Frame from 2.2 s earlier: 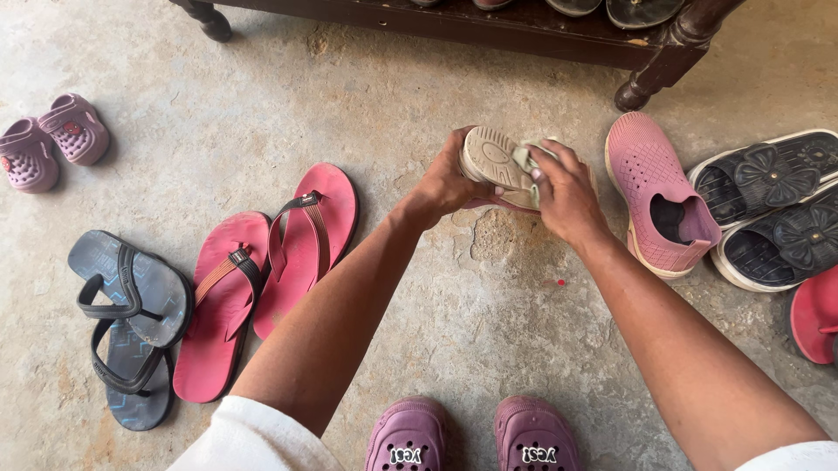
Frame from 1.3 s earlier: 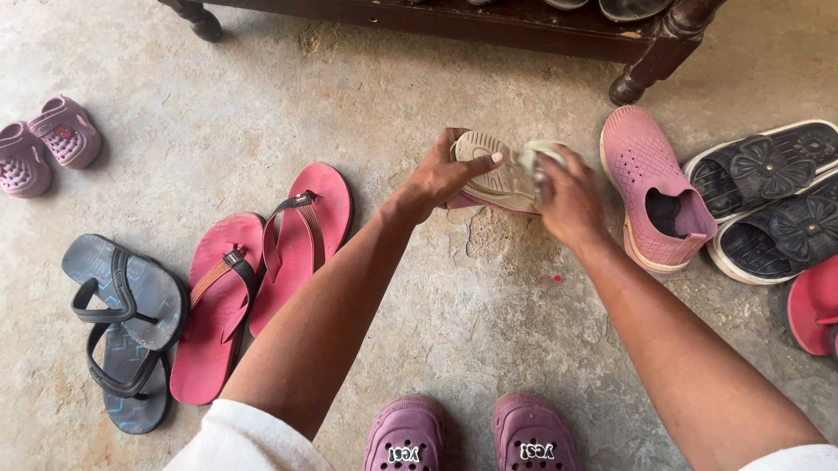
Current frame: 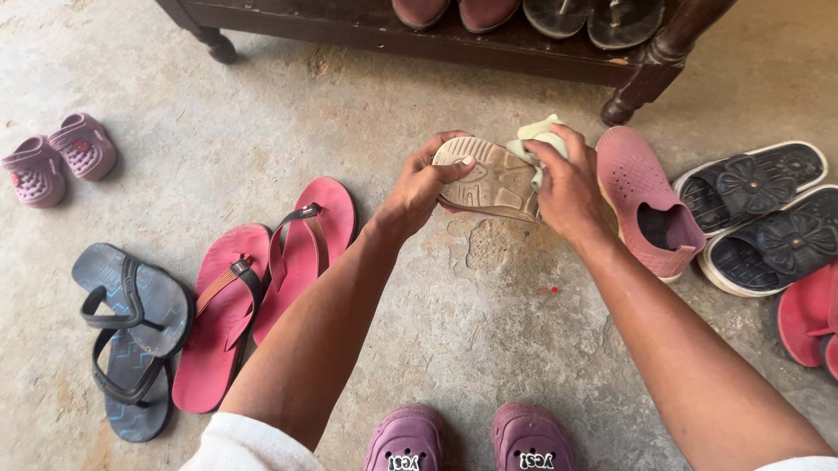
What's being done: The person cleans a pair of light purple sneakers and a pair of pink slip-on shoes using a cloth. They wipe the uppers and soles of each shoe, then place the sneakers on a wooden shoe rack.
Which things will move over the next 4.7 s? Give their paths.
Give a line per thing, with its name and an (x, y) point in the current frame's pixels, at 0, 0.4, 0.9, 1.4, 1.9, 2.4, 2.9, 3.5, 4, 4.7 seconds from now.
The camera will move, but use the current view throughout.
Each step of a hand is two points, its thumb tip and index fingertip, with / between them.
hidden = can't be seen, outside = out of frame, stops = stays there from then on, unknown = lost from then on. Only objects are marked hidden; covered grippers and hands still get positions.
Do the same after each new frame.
pink knit slip-on shoe: (504, 178) (508, 172) (512, 154) (507, 131) (496, 126) (479, 138) (470, 139) (467, 144) (480, 145) (480, 148)
pale green cloth: (540, 139) (607, 170) (587, 177) (590, 152) (548, 142) (509, 136) (503, 130) (501, 130) (515, 120) (511, 122)
left hand: (470, 164)/(471, 141) (461, 160)/(460, 137) (473, 146)/(469, 119) (466, 132)/(454, 110) (466, 123)/(452, 105) (446, 127)/(442, 115) (432, 127)/(435, 119) (436, 125)/(440, 118) (434, 130)/(449, 124) (434, 131)/(454, 131)
right hand: (544, 173)/(525, 151) (611, 171)/(605, 156) (592, 176)/(582, 154) (607, 147)/(600, 127) (552, 146)/(556, 115) (516, 152)/(514, 117) (509, 145)/(511, 96) (504, 146)/(513, 92) (521, 153)/(533, 103) (523, 155)/(528, 106)

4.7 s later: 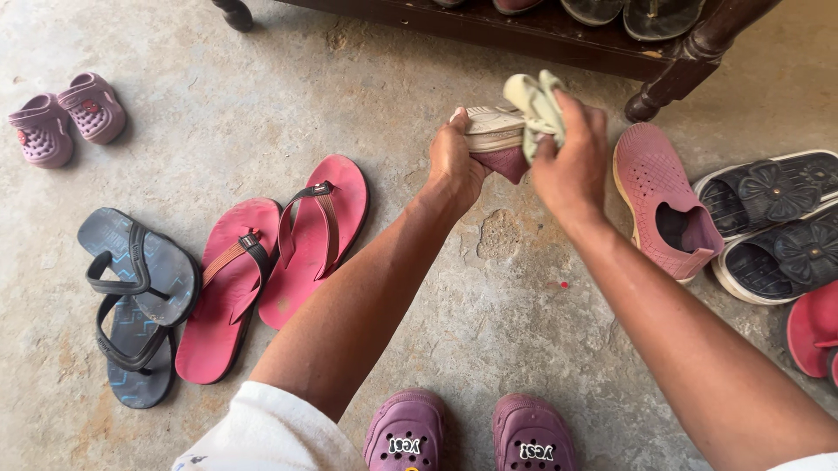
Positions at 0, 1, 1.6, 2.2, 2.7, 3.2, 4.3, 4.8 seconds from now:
pink knit slip-on shoe: (503, 136) (510, 130) (500, 161) (508, 167) (498, 131) (484, 168) (487, 184) (491, 178)
pale green cloth: (538, 111) (531, 86) (488, 110) (540, 154) (576, 158) (540, 170) (497, 132) (539, 150)
left hand: (458, 115)/(477, 116) (479, 84)/(525, 109) (499, 94)/(507, 109) (528, 192)/(513, 143) (476, 180)/(511, 134) (468, 244)/(492, 186) (507, 212)/(499, 175) (502, 212)/(497, 159)
right hand: (547, 147)/(558, 96) (527, 125)/(517, 99) (512, 124)/(497, 108) (548, 166)/(539, 139) (592, 155)/(590, 122) (552, 166)/(548, 144) (518, 167)/(488, 149) (536, 163)/(551, 152)

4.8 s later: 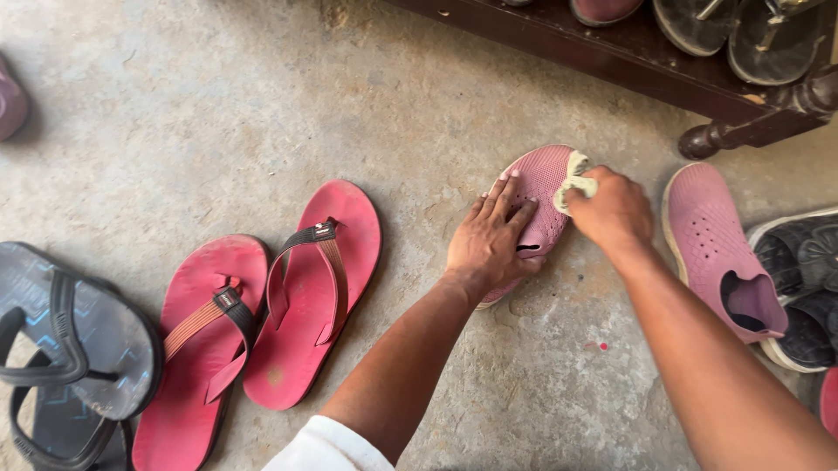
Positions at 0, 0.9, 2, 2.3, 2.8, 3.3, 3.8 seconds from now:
pink knit slip-on shoe: (526, 220) (523, 220) (507, 208) (509, 205) (506, 207) stops
pale green cloth: (574, 183) (559, 175) (530, 196) (577, 159) (538, 164) (533, 213) (525, 168)
left hand: (541, 262)/(534, 197) (548, 258)/(524, 189) (503, 205)/(505, 181) (499, 205)/(504, 180) (498, 207)/(507, 178) (513, 204)/(505, 179) (511, 203)/(505, 178)
right hand: (572, 200)/(586, 185) (559, 196)/(567, 185) (519, 229)/(530, 208) (570, 191)/(595, 156) (538, 202)/(548, 158) (539, 232)/(541, 211) (535, 199)/(529, 161)

